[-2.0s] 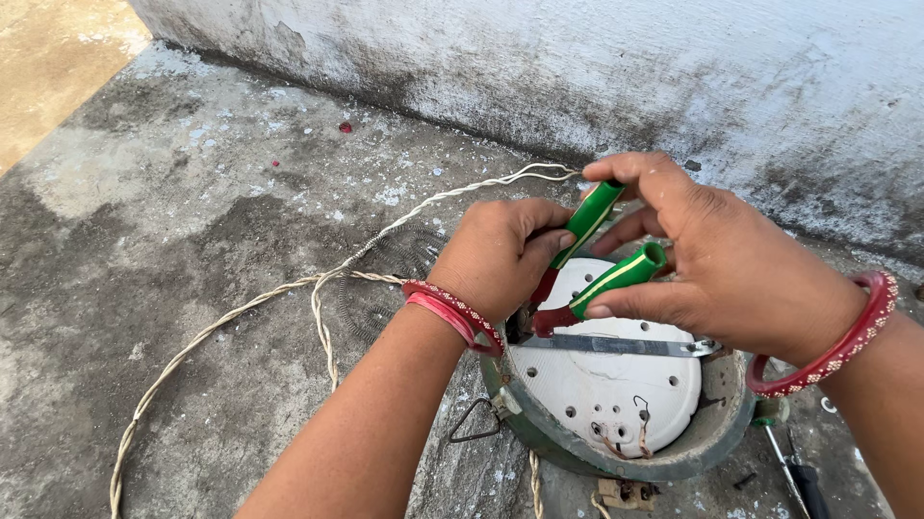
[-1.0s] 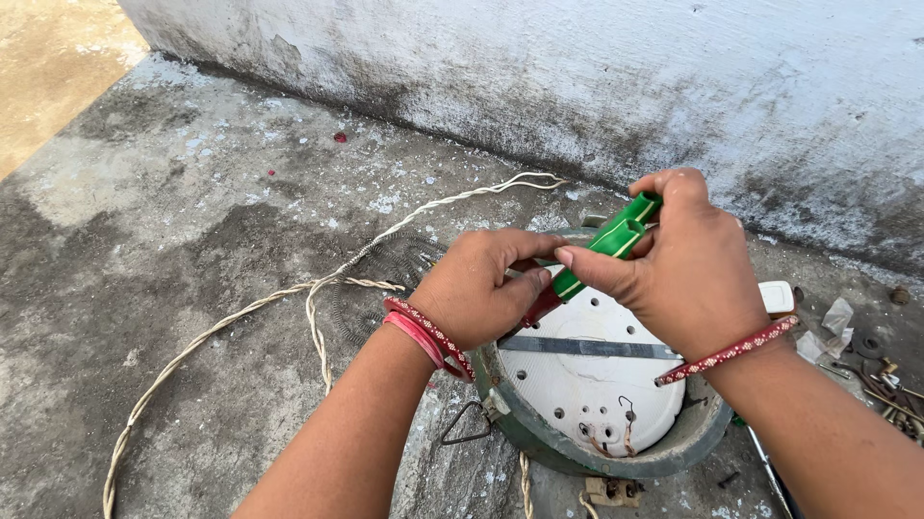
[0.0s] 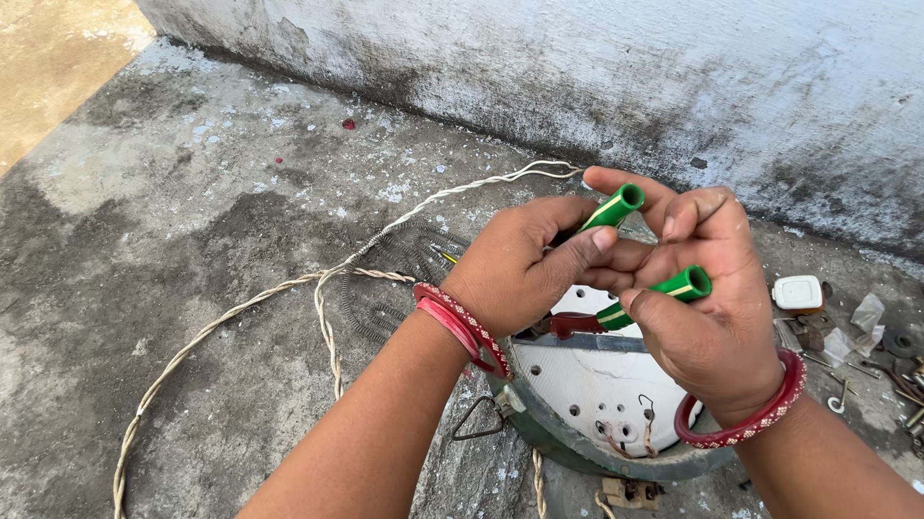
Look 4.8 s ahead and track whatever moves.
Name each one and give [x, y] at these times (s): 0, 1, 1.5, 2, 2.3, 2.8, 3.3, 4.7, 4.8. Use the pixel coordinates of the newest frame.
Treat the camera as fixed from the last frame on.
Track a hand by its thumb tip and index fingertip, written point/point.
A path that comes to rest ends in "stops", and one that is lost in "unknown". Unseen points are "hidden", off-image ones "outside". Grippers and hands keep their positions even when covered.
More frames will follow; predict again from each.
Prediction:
red pliers with green handle sleeves: [596, 284] [596, 275] [592, 280] [594, 281] [595, 284] [611, 291] [625, 402] [631, 444] [631, 444]
left hand: [609, 241]/[612, 228] [615, 225]/[604, 217] [607, 245]/[576, 262] [593, 265]/[579, 247] [580, 256]/[565, 223] [580, 260]/[568, 226] [558, 265]/[550, 231] [516, 314]/[505, 257] [517, 313]/[506, 256]
right hand: [639, 292]/[676, 229] [656, 262]/[649, 203] [657, 282]/[628, 171] [655, 278]/[636, 182] [642, 274]/[641, 192] [676, 254]/[716, 206] [642, 446]/[613, 408] [524, 342]/[520, 332] [523, 343]/[520, 331]

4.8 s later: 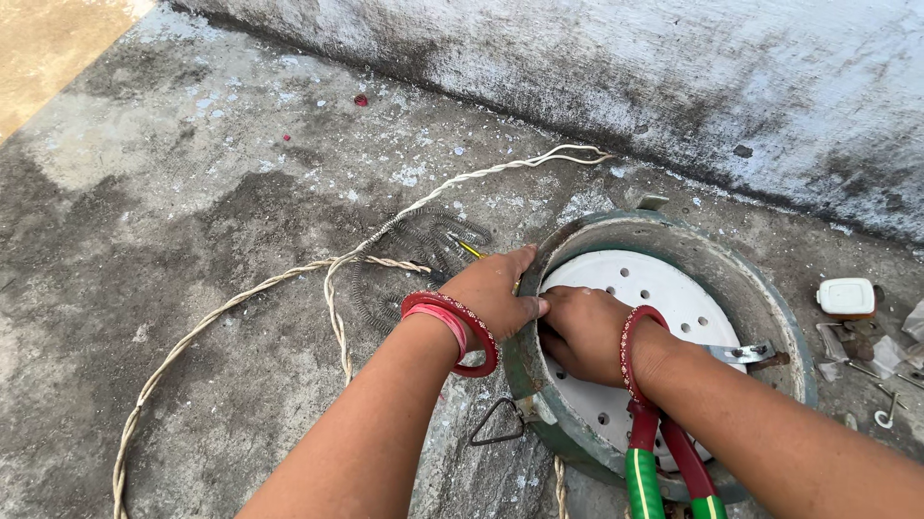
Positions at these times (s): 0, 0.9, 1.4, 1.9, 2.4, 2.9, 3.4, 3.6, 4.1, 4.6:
red pliers with green handle sleeves: [664, 454] [664, 454] [664, 454] [664, 454] [664, 454] [664, 454] [643, 435] [741, 405] [886, 430] outside
round green electric heater with white ceramic plate: [658, 352] [658, 352] [658, 352] [658, 352] [658, 352] [658, 352] [658, 352] [658, 352] [658, 352] [688, 348]
left hand: [542, 308]/[530, 245] [542, 309]/[530, 245] [543, 309]/[531, 247] [540, 307]/[527, 245] [541, 308]/[529, 247] [541, 302]/[524, 243] [539, 294]/[509, 239] [536, 294]/[497, 238] [529, 263]/[461, 253] [530, 252]/[501, 297]
right hand: [546, 339]/[543, 326] [548, 338]/[545, 328] [546, 341]/[548, 331] [555, 339]/[548, 324] [545, 337]/[547, 329] [556, 327]/[568, 316] [667, 470]/[610, 434] [709, 429]/[717, 352] [896, 434]/[840, 386] [757, 413]/[762, 367]

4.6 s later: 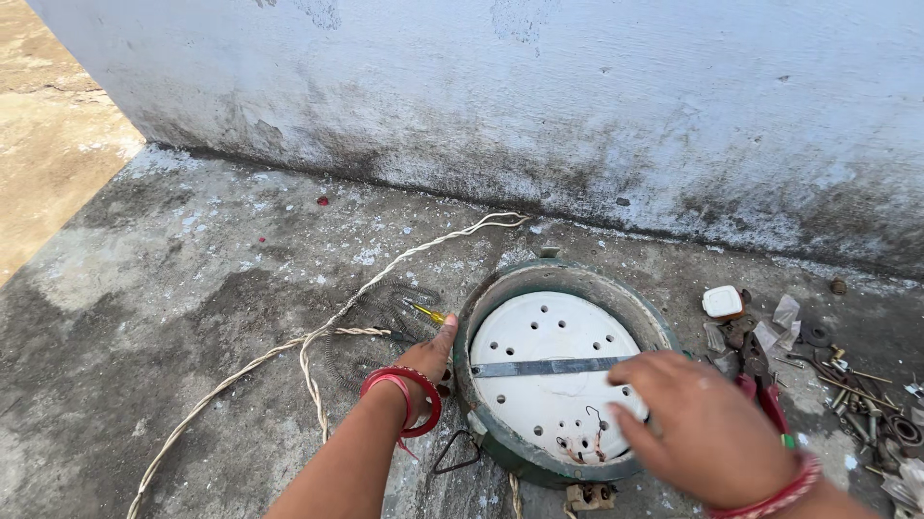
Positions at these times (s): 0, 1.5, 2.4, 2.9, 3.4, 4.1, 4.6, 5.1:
round green electric heater with white ceramic plate: [567, 371] [569, 327] [606, 369] [595, 379] [606, 387] [609, 391] [617, 392] [601, 397]
left hand: [452, 311]/[443, 352] [540, 220]/[552, 255] [624, 374]/[665, 322] [649, 344]/[658, 341] [650, 352]/[655, 355] [683, 403]/[656, 353] [699, 417]/[670, 343] [688, 421]/[656, 346]
right hand: [617, 412]/[618, 376] [673, 307]/[640, 311] [725, 404]/[698, 389] [717, 415]/[696, 403] [744, 422]/[725, 409] [758, 425]/[732, 411] [759, 428]/[738, 416] [758, 431]/[739, 417]

